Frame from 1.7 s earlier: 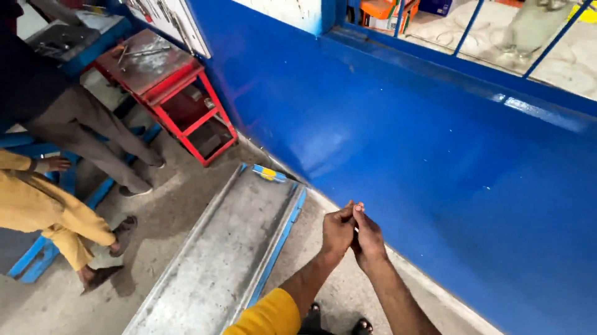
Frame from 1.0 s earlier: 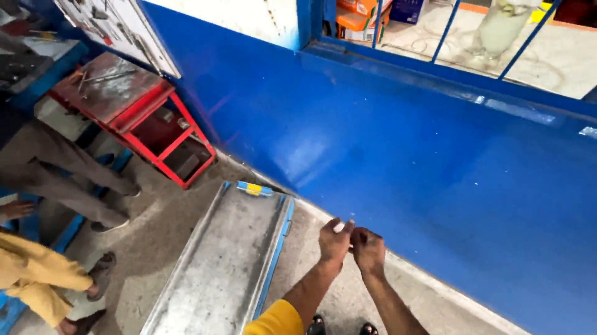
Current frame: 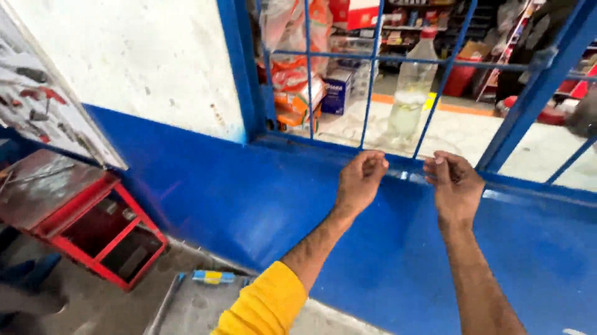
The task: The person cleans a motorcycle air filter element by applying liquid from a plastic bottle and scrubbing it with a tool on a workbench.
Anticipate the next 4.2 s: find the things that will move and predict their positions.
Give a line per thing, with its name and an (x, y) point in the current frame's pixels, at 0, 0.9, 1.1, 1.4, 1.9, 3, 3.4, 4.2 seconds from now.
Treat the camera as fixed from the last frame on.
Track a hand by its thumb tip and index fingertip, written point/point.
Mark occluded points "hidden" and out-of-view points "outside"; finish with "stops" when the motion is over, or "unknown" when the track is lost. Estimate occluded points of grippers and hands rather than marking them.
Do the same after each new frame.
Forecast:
clear plastic bottle with red cap: (411, 93) (436, 83) (450, 95) (455, 130) (446, 264) outside outside outside
left hand: (388, 162)/(383, 155) (410, 91)/(413, 98) (413, 99)/(419, 106) (419, 128)/(416, 124) (461, 217)/(467, 202) outside outside outside
right hand: (438, 156)/(434, 154) (409, 100)/(443, 91) (423, 112)/(462, 99) (425, 139)/(472, 125) (413, 273)/(460, 261) outside outside outside

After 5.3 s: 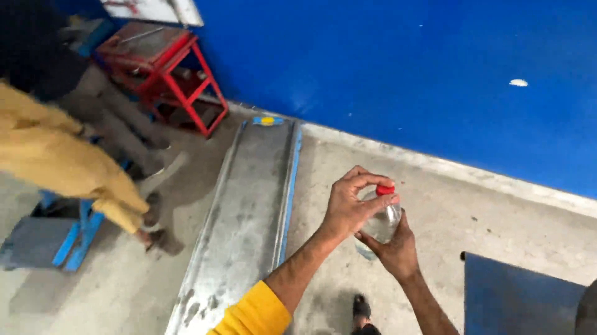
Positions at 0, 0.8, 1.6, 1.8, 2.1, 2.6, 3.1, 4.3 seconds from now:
clear plastic bottle with red cap: (378, 221) outside outside outside outside outside outside outside
left hand: (398, 201)/(393, 185) outside outside outside outside outside outside outside
right hand: (358, 234)/(384, 207) outside outside outside outside outside outside outside

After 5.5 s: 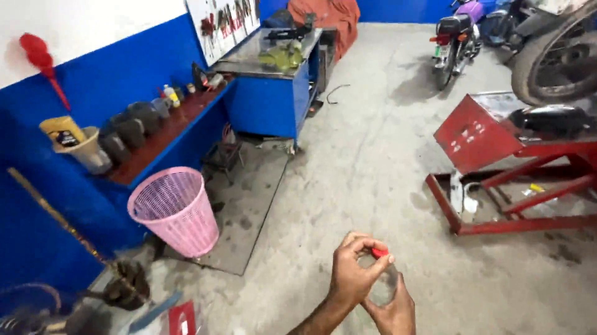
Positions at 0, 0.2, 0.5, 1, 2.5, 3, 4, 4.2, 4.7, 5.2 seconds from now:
clear plastic bottle with red cap: (381, 281) (385, 233) (403, 183) (450, 147) (454, 88) (467, 89) (482, 97) (483, 96) (488, 117) (492, 118)
left hand: (391, 257)/(384, 251) (397, 206)/(391, 199) (408, 153)/(413, 148) (460, 124)/(464, 121) (467, 64)/(471, 62) (484, 65)/(484, 63) (501, 70)/(503, 69) (501, 71)/(503, 69) (507, 74)/(519, 62) (510, 71)/(517, 64)
right hand: (359, 297)/(384, 270) (364, 247)/(387, 225) (384, 201)/(408, 187) (429, 163)/(454, 161) (438, 103)/(463, 101) (452, 102)/(481, 104) (465, 111)/(492, 117) (466, 110)/(491, 113) (477, 112)/(504, 116) (484, 113)/(504, 117)

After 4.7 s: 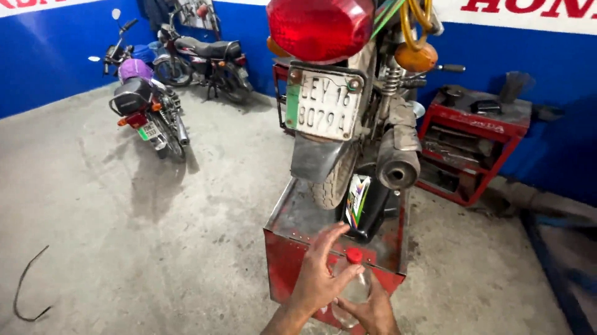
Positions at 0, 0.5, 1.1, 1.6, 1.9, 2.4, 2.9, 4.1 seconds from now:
clear plastic bottle with red cap: (351, 289) (361, 292) (366, 298) (356, 302) (347, 301) (330, 300) (319, 283) (418, 298)
left hand: (363, 269)/(351, 230) (381, 281)/(372, 255) (385, 289)/(370, 244) (376, 286)/(370, 284) (366, 290)/(359, 277) (347, 284)/(340, 273) (322, 259)/(314, 264) (441, 260)/(433, 276)
right hand: (335, 298)/(358, 265) (347, 296)/(365, 273) (349, 306)/(368, 280) (371, 310)/(371, 283) (369, 272)/(374, 274) (355, 268)/(361, 280) (304, 314)/(336, 267) (398, 316)/(415, 290)

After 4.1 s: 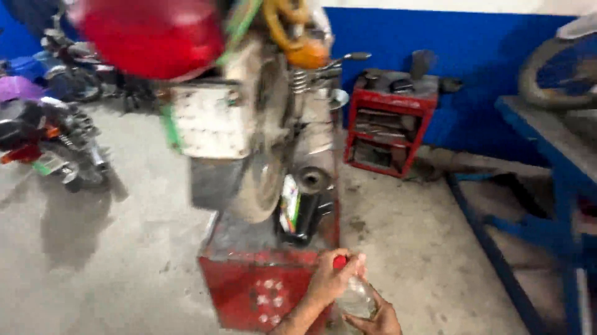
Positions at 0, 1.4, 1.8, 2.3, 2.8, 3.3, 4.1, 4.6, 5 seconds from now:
clear plastic bottle with red cap: (354, 294) (419, 130) (406, 101) (386, 80) (379, 62) (390, 61) (395, 56) stops
dark foam air filter element: hidden (373, 70) (373, 70) (373, 70) (373, 70) (373, 70) (373, 70) (368, 71) (373, 49)
left hand: (364, 255)/(359, 273) (427, 101)/(421, 100) (411, 71)/(410, 72) (389, 52)/(387, 52) (380, 37)/(378, 37) (392, 24)/(389, 25) (375, 64)/(372, 67) (369, 72)/(367, 77) (369, 57)/(370, 61)
right hand: (342, 313)/(355, 281) (404, 157)/(413, 147) (396, 130)/(392, 126) (378, 110)/(374, 103) (370, 88)/(370, 81) (386, 70)/(388, 69) (383, 91)/(387, 95) (365, 85)/(366, 74) (367, 62)/(367, 51)

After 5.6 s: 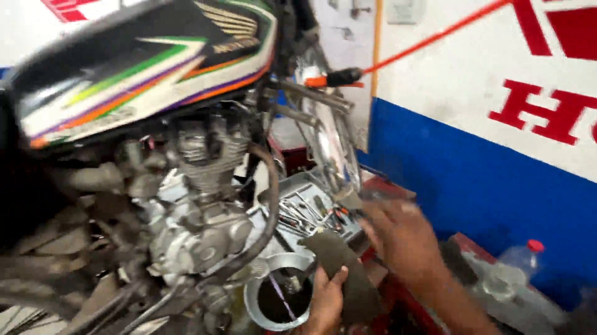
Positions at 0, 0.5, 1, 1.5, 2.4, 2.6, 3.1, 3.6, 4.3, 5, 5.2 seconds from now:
dark foam air filter element: (345, 274) (331, 228) (314, 268) (343, 320) outside outside outside outside outside outside outside
orange air blow gun with hose: (326, 81) (317, 78) (344, 50) (428, 318) outside outside outside outside outside outside outside
left hand: (345, 268)/(342, 257) (335, 231)/(319, 210) (326, 267)/(310, 246) (348, 316)/(356, 290) outside outside outside outside outside outside outside
right hand: (362, 224)/(361, 207) (312, 82)/(314, 83) (353, 60)/(363, 67) (440, 330)/(446, 333) outside outside outside outside outside outside outside

